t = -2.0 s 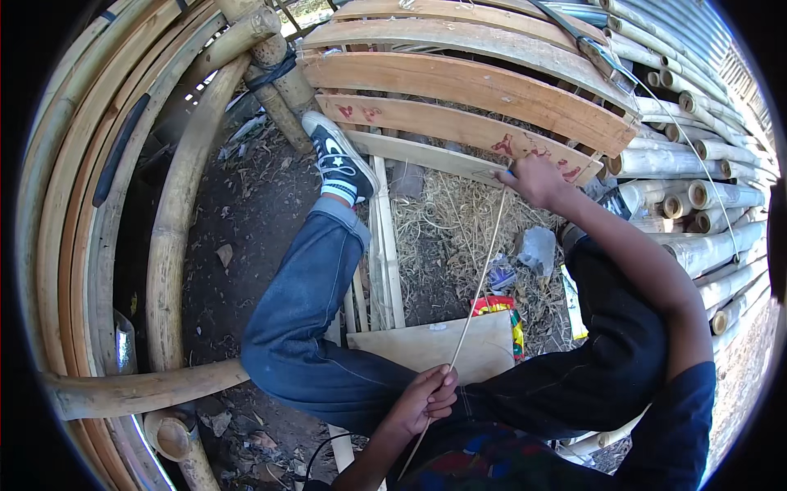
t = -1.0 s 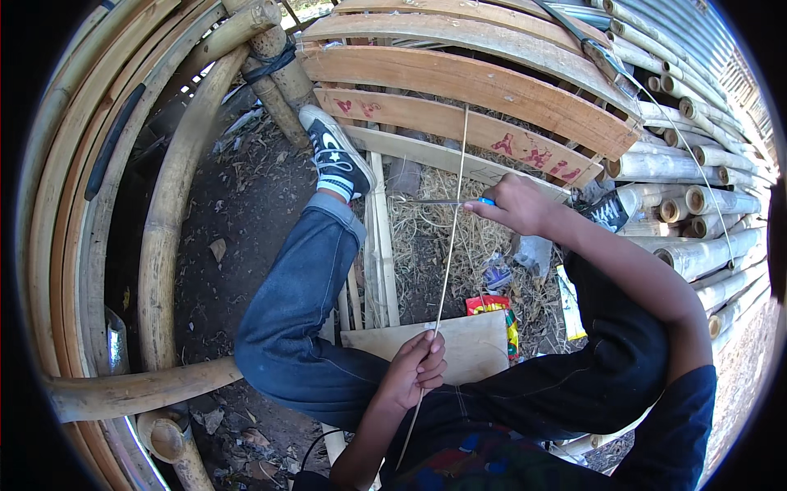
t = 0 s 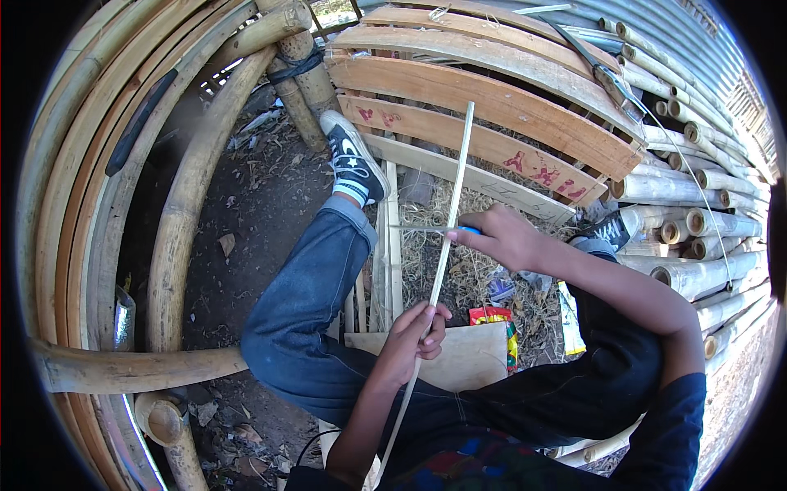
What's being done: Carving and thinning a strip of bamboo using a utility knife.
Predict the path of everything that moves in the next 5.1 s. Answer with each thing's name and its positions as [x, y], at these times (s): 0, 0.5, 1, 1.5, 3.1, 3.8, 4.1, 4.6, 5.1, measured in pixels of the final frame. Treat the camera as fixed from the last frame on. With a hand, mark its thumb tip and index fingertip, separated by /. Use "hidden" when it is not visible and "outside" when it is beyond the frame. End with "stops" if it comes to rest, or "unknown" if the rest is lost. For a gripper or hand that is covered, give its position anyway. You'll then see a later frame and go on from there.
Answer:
thin bamboo strip: [434, 298] [408, 281] [428, 286] [428, 288] [420, 302] [420, 306] [428, 306] [444, 307] [427, 302]
knife with blue handle: [453, 230] [433, 247] [437, 264] [450, 250] [461, 196] [441, 235] [445, 231] [465, 210] [450, 243]
left hand: [431, 307]/[447, 318] [409, 290]/[421, 304] [427, 302]/[437, 318] [422, 324]/[431, 340] [421, 261]/[424, 293] [416, 273]/[420, 305] [420, 278]/[425, 310] [439, 285]/[446, 316] [423, 270]/[436, 290]
right hand: [452, 237]/[472, 242] [428, 260]/[460, 256] [436, 276]/[470, 265] [449, 268]/[480, 252] [453, 215]/[485, 220] [442, 242]/[471, 233] [448, 229]/[478, 225] [459, 215]/[485, 225] [449, 249]/[481, 244]

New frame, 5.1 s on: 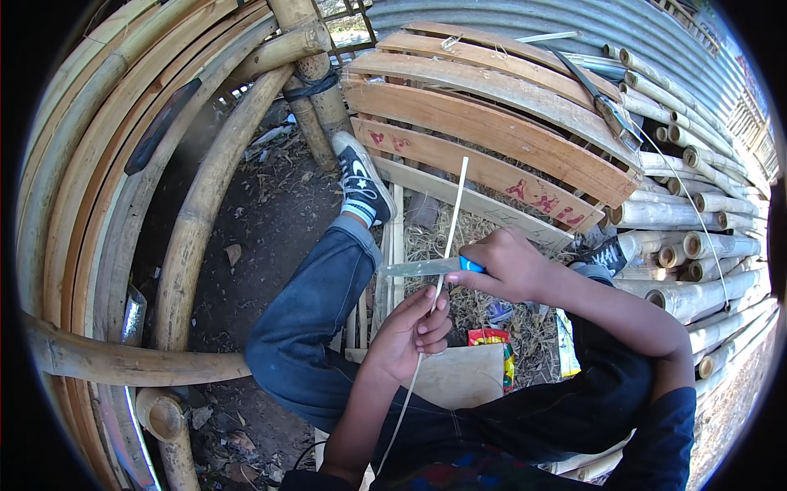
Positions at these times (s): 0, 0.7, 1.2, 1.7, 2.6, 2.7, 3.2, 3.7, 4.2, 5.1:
thin bamboo strip: [430, 319] [419, 308] [432, 315] [431, 332] [414, 327] [421, 326] [422, 328] [425, 329] [409, 332] [403, 333]
knife with blue handle: [454, 265] [447, 251] [446, 270] [500, 176] [461, 234] [446, 266] [503, 171] [446, 274] [446, 251] [440, 251]
left hand: [428, 289]/[439, 308] [417, 285]/[426, 302] [434, 292]/[440, 305] [430, 313]/[438, 330] [419, 300]/[428, 321] [421, 303]/[430, 324] [423, 298]/[430, 328] [422, 304]/[430, 330] [407, 309]/[412, 338] [404, 313]/[412, 337]
right hand: [453, 270]/[483, 267] [450, 249]/[479, 243] [450, 265]/[481, 256] [490, 184]/[512, 208] [450, 253]/[485, 250] [447, 263]/[483, 256] [496, 193]/[503, 222] [447, 277]/[478, 266] [445, 253]/[479, 247] [435, 266]/[471, 258]

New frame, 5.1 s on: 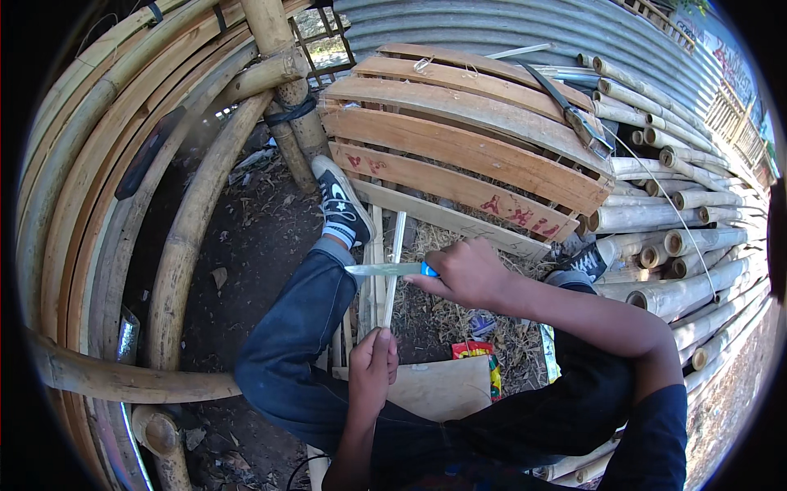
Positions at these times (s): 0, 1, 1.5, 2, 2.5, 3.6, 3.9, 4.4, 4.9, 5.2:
thin bamboo strip: [384, 349] [413, 349] [405, 348] [403, 351] [427, 355] [397, 352] stops
knife with blue handle: [416, 269] [449, 234] [426, 254] [417, 285] [453, 206] [435, 240] [434, 232] [442, 228] [432, 262] [441, 237]
left hand: [384, 330]/[393, 353] [405, 332]/[408, 362] [396, 336]/[392, 364] [396, 337]/[389, 364] [414, 350]/[413, 380] [395, 331]/[404, 345] [404, 335]/[413, 351] [400, 340]/[409, 359] [397, 337]/[405, 360] [397, 340]/[404, 366]
right hand: [411, 283]/[447, 274] [441, 254]/[468, 256] [420, 281]/[451, 276] [417, 281]/[450, 277] [456, 202]/[477, 229] [424, 262]/[457, 259] [425, 263]/[458, 263] [444, 232]/[465, 260] [431, 262]/[457, 280] [430, 262]/[457, 264]

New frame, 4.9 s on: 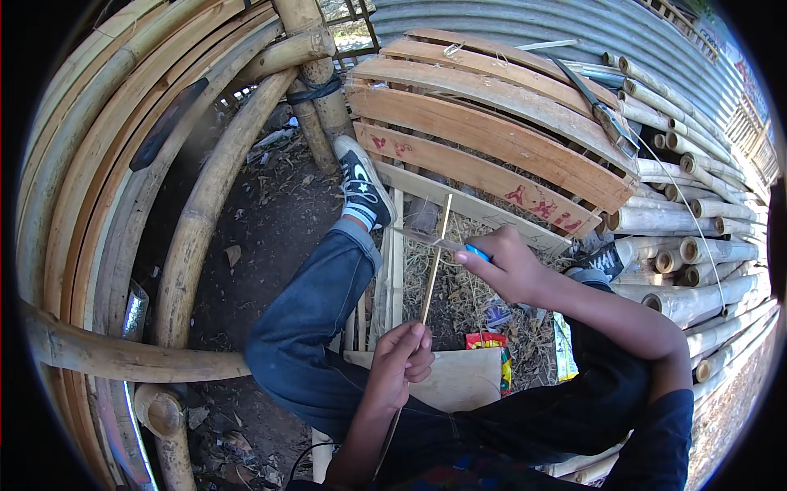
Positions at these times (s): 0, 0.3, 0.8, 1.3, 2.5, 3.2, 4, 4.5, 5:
knife with blue handle: [457, 248] [467, 224] [447, 240] [468, 249] [442, 284] [450, 257] stops
left hand: [417, 324]/[423, 347] [417, 326]/[422, 353] [413, 327]/[418, 353] [427, 323]/[445, 340] [417, 322]/[432, 342] [413, 321]/[426, 345] unknown
right hand: [458, 248]/[480, 268] [456, 248]/[481, 253] [449, 251]/[478, 251] [469, 257]/[496, 258] [442, 291]/[474, 280] [447, 268]/[478, 274] stops

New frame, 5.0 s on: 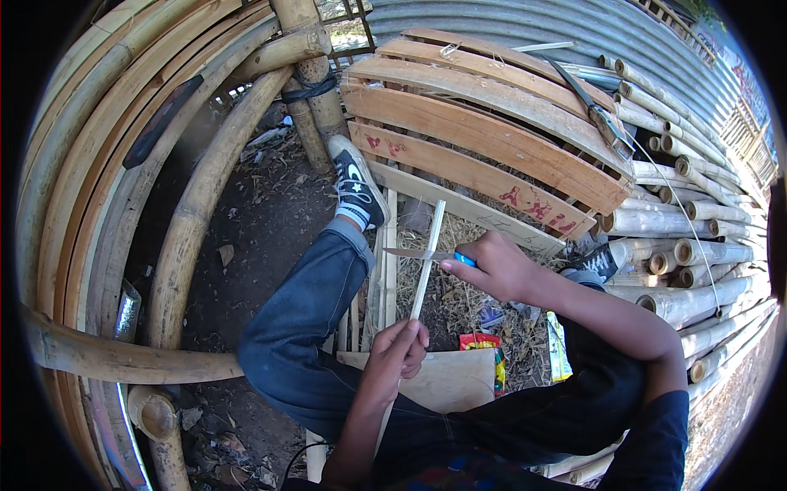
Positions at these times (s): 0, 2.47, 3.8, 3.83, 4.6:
thin bamboo strip: [407, 341] [411, 315] [427, 324] [426, 324] hidden
knife with blue handle: [448, 257] [447, 249] [483, 186] stops
left hand: [412, 322]/[423, 343] [414, 303]/[423, 324] [423, 313]/[431, 342] [425, 314]/[433, 342] unknown
right hand: [444, 265]/[476, 275] [442, 249]/[469, 254] [462, 220]/[463, 220] [462, 219]/[464, 221] [474, 216]/[471, 218]

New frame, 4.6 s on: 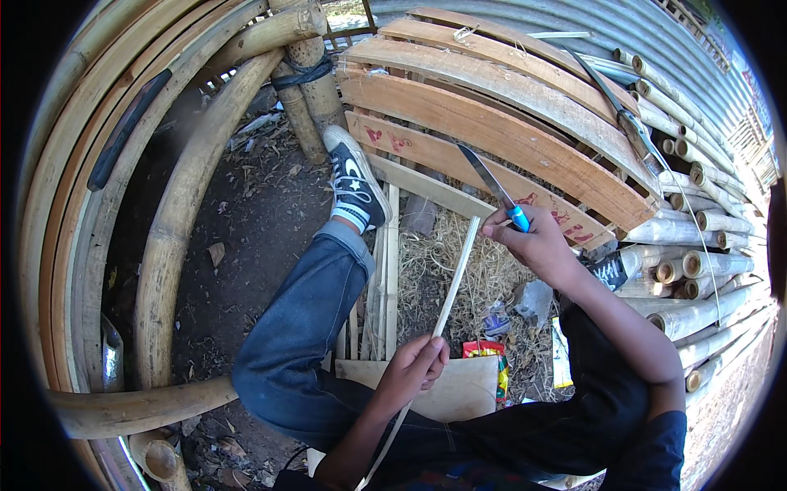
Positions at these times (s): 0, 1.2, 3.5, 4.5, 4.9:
thin bamboo strip: hidden [431, 352] [431, 354] [418, 351] [409, 348]
knife with blue handle: [507, 201] [496, 210] [494, 216] [446, 296] [463, 247]
right hand: [491, 232]/[487, 233] [484, 247]/[480, 245] [483, 245]/[478, 244] [445, 309]/[471, 307] [458, 259]/[488, 265]

